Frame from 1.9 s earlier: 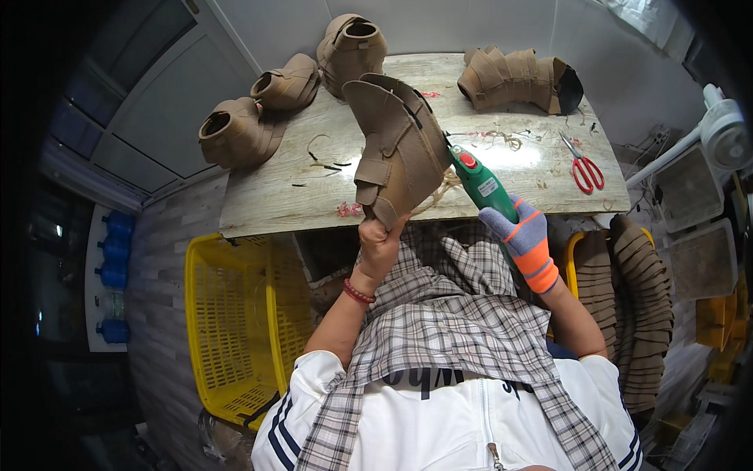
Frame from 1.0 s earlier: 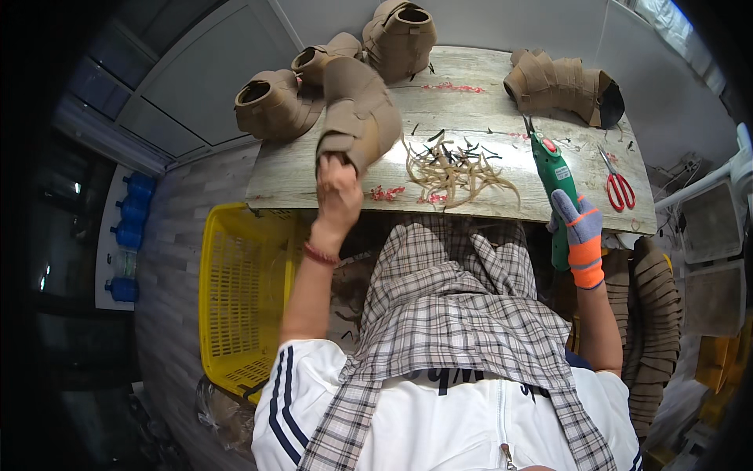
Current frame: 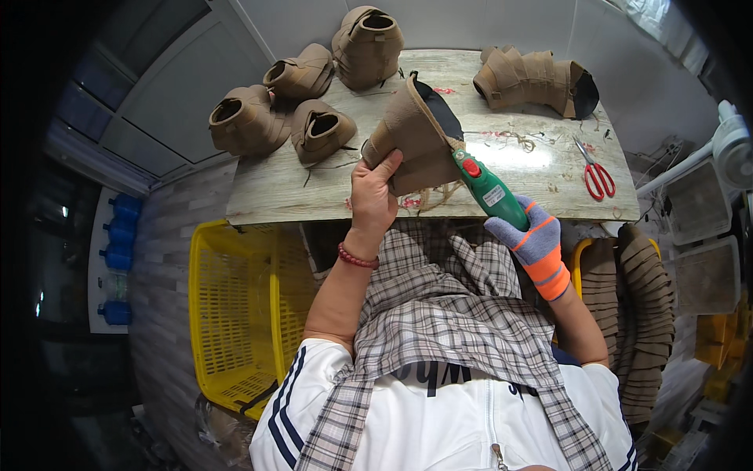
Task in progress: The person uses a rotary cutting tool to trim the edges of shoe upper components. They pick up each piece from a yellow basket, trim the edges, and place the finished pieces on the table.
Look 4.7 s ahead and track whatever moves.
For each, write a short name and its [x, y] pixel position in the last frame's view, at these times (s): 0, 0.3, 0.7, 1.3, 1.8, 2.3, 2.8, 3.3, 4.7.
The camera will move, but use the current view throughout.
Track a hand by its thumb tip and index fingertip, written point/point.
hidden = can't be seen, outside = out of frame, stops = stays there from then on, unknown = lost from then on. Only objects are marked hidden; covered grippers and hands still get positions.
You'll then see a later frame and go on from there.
green electric cutter: [489, 192] [495, 177] [505, 161] [532, 165] [524, 201] [521, 210] [505, 207] [497, 196] [556, 199]
brown shoe upper: [412, 141] [418, 127] [428, 128] [411, 141] [406, 152] [414, 158] [416, 157] [409, 134] [373, 39]
left hand: [393, 153]/[393, 136] [422, 169]/[420, 155] [419, 191]/[424, 186] [384, 151]/[397, 135] [354, 141]/[373, 135] [371, 146]/[387, 142] [371, 143]/[389, 138] [380, 151]/[385, 128] [430, 115]/[428, 106]
right hand: [487, 223]/[503, 200] [491, 209]/[501, 200] [508, 183]/[508, 195] [532, 190]/[537, 194] [525, 229]/[545, 200] [520, 234]/[539, 203] [507, 234]/[526, 200] [492, 231]/[509, 199] [552, 218]/[555, 219]

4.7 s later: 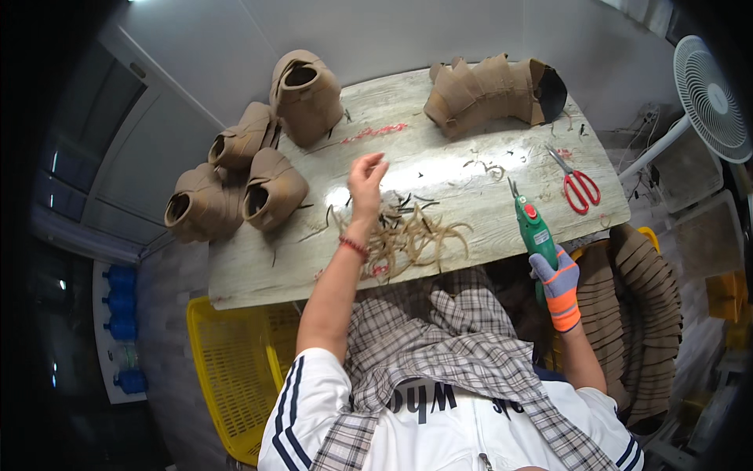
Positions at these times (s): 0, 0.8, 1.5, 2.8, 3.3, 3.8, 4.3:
green electric cutter: [535, 232] [497, 220] [491, 229] [514, 261] [505, 270] [490, 260] [481, 232]
brown shoe upper: [466, 94] [421, 159] [424, 162] [408, 211] [419, 212] [420, 199] [409, 199]
brown shoe upper: [445, 102] [390, 180] [390, 195] [366, 235] [377, 233] [383, 226] [372, 227]
left hand: [385, 163]/[381, 152] [384, 188]/[383, 170] [408, 250]/[407, 237] [314, 222]/[324, 214] [326, 219]/[338, 212] [338, 219]/[352, 201] [376, 253]/[372, 227]
right hand: [533, 256]/[537, 254] [494, 249]/[510, 231] [487, 263]/[496, 257] [515, 286]/[535, 259] [505, 294]/[526, 264] [488, 292]/[511, 258] [483, 268]/[492, 246]

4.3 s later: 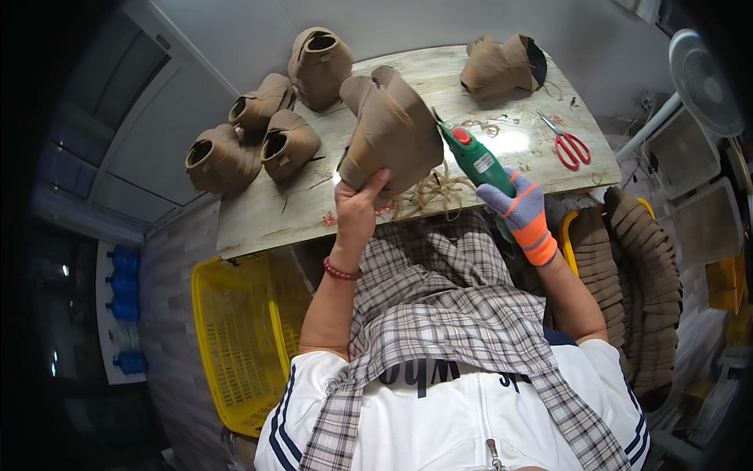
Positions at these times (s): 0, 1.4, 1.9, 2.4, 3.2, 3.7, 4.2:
green electric cutter: [478, 161] [476, 170] [482, 156] [501, 138] [497, 195] [486, 190] [477, 176]
brown shoe upper: [414, 115] [287, 136] stops
brown shoe upper: [382, 139] [392, 131] [401, 118] [420, 133] [381, 154] [388, 152] [374, 129]
left hand: [384, 172]/[381, 151] [379, 145]/[374, 124] [407, 175]/[408, 172] [397, 196]/[404, 185] [330, 153]/[333, 146] [342, 149]/[349, 141] [348, 145]/[353, 123]
right hand: [481, 191]/[488, 178] [473, 202]/[485, 184] [484, 181]/[489, 187] [512, 158]/[511, 177] [499, 220]/[513, 189] [492, 218]/[504, 181] [474, 212]/[492, 178]

